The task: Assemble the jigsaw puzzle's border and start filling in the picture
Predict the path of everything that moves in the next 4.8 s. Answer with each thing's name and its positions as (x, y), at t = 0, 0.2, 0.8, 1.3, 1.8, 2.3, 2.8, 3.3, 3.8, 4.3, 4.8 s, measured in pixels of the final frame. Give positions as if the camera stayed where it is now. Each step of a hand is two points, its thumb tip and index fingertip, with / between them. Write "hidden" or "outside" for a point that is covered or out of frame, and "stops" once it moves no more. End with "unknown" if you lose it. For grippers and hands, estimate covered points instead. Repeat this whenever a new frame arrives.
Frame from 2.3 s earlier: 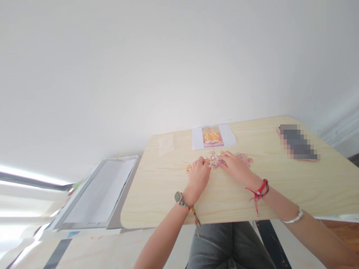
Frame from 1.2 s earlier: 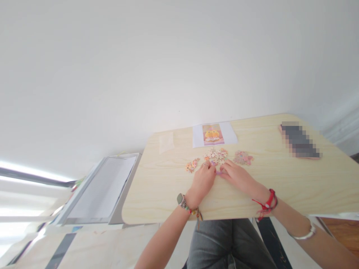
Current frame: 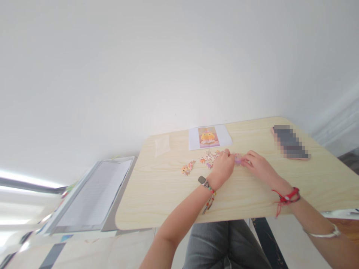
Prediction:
pink and orange puzzle piece: hidden hidden hidden hidden hidden (217, 166) (219, 167) (206, 168) (184, 170) hidden hidden
left hand: (230, 160)/(231, 161) (228, 161)/(230, 161) (202, 167)/(203, 164) (200, 167)/(202, 166) (206, 166)/(207, 165) (212, 167)/(213, 168) (213, 169)/(214, 170) (201, 170)/(203, 172) (182, 171)/(184, 169) (207, 168)/(207, 168) (216, 167)/(217, 166)
right hand: (242, 161)/(240, 164) (242, 159)/(240, 160) (228, 164)/(225, 166) (220, 165)/(218, 166) (219, 164)/(218, 167) (222, 165)/(221, 170) (221, 167)/(220, 170) (211, 170)/(210, 173) (198, 166)/(197, 169) (226, 165)/(223, 167) (224, 163)/(223, 166)

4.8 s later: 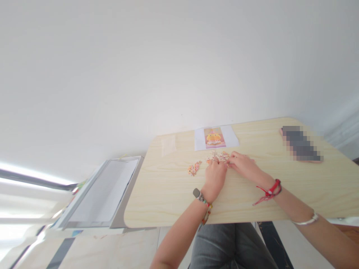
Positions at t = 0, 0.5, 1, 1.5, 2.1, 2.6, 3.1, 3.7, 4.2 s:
pale pink puzzle piece: (228, 163) (229, 166) (250, 161) (246, 160) hidden hidden hidden hidden hidden
pink puzzle piece: hidden hidden hidden hidden hidden (217, 161) (222, 171) (226, 178) (209, 173)
left hand: (223, 167)/(223, 167) (226, 167)/(224, 167) (246, 160)/(244, 160) (217, 167)/(215, 164) (213, 166)/(212, 165) (212, 167)/(211, 164) (216, 173)/(220, 174) (221, 176)/(223, 179) (203, 173)/(205, 174)
right hand: (230, 164)/(229, 166) (233, 165)/(232, 169) (254, 160)/(251, 164) (248, 160)/(245, 163) (219, 164)/(220, 166) (219, 160)/(218, 164) (223, 170)/(223, 175) (231, 179)/(231, 181) (211, 173)/(212, 175)

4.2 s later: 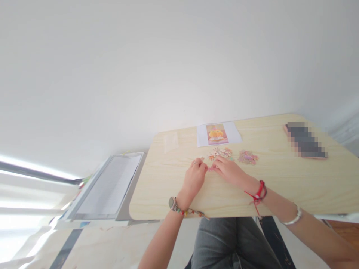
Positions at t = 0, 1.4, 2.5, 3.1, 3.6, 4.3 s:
purple puzzle piece: hidden hidden hidden (217, 162) (218, 162) (209, 165)
left hand: (204, 169)/(206, 170) (210, 162)/(213, 161) (236, 165)/(236, 165) (211, 164)/(213, 162) (213, 162)/(216, 162) (204, 168)/(206, 166)
right hand: (213, 168)/(214, 171) (218, 163)/(222, 163) (247, 163)/(244, 163) (238, 166)/(235, 165) (221, 163)/(221, 165) (213, 164)/(212, 167)

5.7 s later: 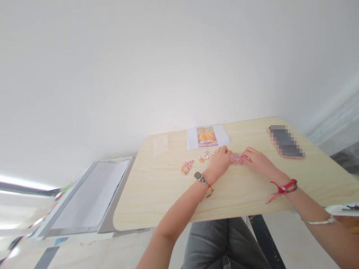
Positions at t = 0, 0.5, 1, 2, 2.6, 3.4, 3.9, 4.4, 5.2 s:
left hand: (230, 161)/(229, 157) (191, 175)/(193, 171) (197, 174)/(198, 174) (214, 170)/(214, 169) (226, 157)/(227, 154) (211, 167)/(213, 164) (214, 165)/(216, 161) (227, 166)/(226, 161) (207, 163)/(208, 159)
right hand: (241, 158)/(242, 162) (206, 172)/(205, 174) (203, 171)/(204, 175) (221, 167)/(221, 171) (239, 153)/(240, 157) (223, 162)/(224, 164) (222, 161)/(223, 163) (232, 162)/(231, 164) (237, 155)/(237, 159)

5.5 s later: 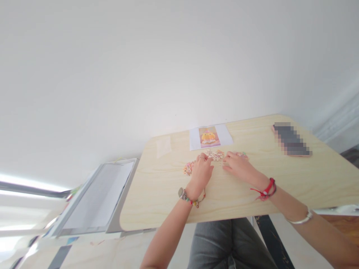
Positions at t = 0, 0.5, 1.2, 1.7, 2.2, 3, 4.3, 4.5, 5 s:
grey-green puzzle piece: hidden (222, 165) (222, 166) (228, 164) (198, 168) hidden hidden hidden hidden
light pink puzzle piece: hidden hidden hidden hidden hidden hidden (217, 172) (216, 172) (188, 167)
left hand: (211, 167)/(212, 162) (215, 169)/(217, 165) (218, 167)/(219, 168) (221, 163)/(224, 164) (193, 169)/(195, 170) (200, 166)/(201, 162) (212, 171)/(213, 173) (210, 170)/(211, 172) (183, 167)/(186, 168)
right hand: (225, 165)/(225, 165) (225, 163)/(225, 168) (227, 166)/(227, 169) (233, 163)/(232, 167) (201, 169)/(199, 165) (221, 160)/(221, 159) (222, 169)/(221, 173) (220, 169)/(220, 173) (198, 163)/(196, 165)

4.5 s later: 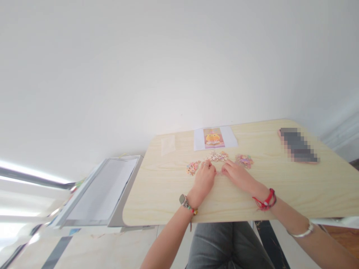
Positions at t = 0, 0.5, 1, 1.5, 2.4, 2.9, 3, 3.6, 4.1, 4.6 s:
light pink puzzle piece: (219, 173) (192, 166) hidden hidden hidden hidden hidden hidden hidden hidden
orange puzzle piece: hidden hidden hidden (208, 161) (198, 164) (201, 165) (200, 165) (200, 165) hidden hidden
left hand: (213, 171)/(214, 172) (187, 166)/(189, 167) (195, 165)/(196, 164) (202, 162)/(204, 163) (194, 166)/(195, 167) (197, 165)/(198, 167) (196, 165)/(197, 167) (195, 167)/(196, 168) (188, 169)/(189, 169) (194, 168)/(195, 167)
right hand: (223, 170)/(223, 174) (201, 163)/(200, 165) (215, 163)/(214, 164) (213, 160)/(212, 162) (211, 166)/(211, 165) (212, 165)/(212, 167) (213, 166)/(212, 168) (217, 163)/(216, 165) (198, 165)/(195, 169) (215, 166)/(214, 167)

